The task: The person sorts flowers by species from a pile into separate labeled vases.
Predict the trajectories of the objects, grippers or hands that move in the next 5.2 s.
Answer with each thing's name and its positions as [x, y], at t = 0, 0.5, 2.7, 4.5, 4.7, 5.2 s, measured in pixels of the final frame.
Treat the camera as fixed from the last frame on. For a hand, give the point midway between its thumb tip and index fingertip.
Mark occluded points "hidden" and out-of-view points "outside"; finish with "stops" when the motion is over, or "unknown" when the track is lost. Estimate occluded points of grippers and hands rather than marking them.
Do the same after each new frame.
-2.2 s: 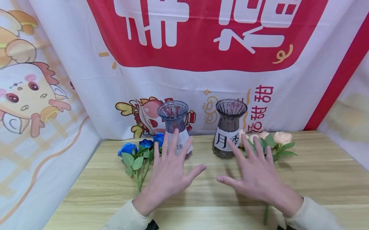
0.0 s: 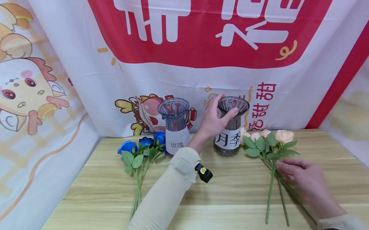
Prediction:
peach rose with round open bloom: [279, 149] [279, 150] hidden [324, 114] [321, 113] [315, 98]

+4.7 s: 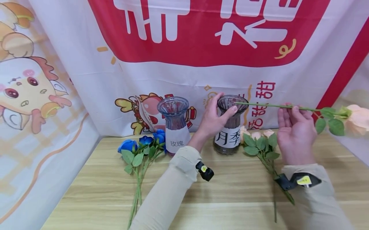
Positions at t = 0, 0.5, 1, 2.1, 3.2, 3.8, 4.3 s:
peach rose with round open bloom: [320, 111] [314, 96] [310, 89] [286, 80] [256, 87] [248, 87] [248, 87]
right hand: [293, 105] [286, 96] [279, 91] [257, 90] [244, 101] [268, 110] [284, 118]

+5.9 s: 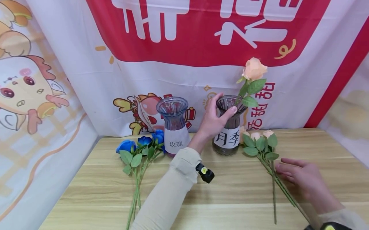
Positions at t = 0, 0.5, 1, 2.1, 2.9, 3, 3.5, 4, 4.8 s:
pale pink rose with narrow bloom: [271, 148] [271, 148] [270, 148] [286, 134] [320, 123] [322, 121] [330, 111] [318, 107] [310, 92]
right hand: [273, 161] [270, 164] [270, 165] [278, 145] [292, 125] [293, 122] [301, 108] [286, 102] [274, 96]

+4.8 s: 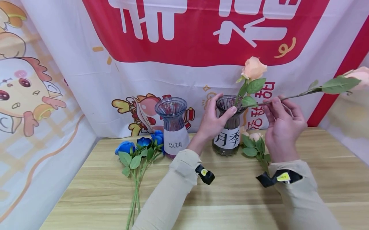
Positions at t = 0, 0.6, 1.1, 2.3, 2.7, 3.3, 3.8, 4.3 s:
pale pink rose with narrow bloom: [311, 91] [305, 86] [304, 86] [303, 80] [289, 79] [284, 75] [263, 85] [256, 93]
right hand: [274, 96] [274, 93] [272, 92] [275, 82] [261, 86] [263, 83] [245, 95] [246, 100]

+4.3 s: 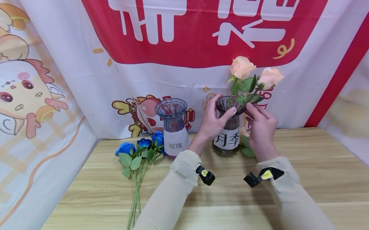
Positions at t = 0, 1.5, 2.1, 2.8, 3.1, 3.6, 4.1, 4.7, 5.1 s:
peach rose with dark leaves: [260, 151] [260, 151] [260, 151] [262, 155] [264, 153] [279, 145] [289, 142] [291, 127] [292, 117]
right hand: [245, 101] [269, 144] [270, 165] [270, 166] [271, 163] [279, 152] [283, 144] [285, 129] [284, 116]

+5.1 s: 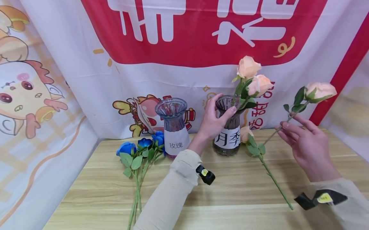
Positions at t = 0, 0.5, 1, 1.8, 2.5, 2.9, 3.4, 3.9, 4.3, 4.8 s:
peach rose with dark leaves: [293, 116] [300, 103] [317, 94] [306, 88] [269, 86] [259, 86] [250, 97] stops
right hand: [285, 115] [295, 103] [307, 94] [298, 87] [256, 91] [246, 95] [248, 98] [271, 115] [275, 125] [274, 134]

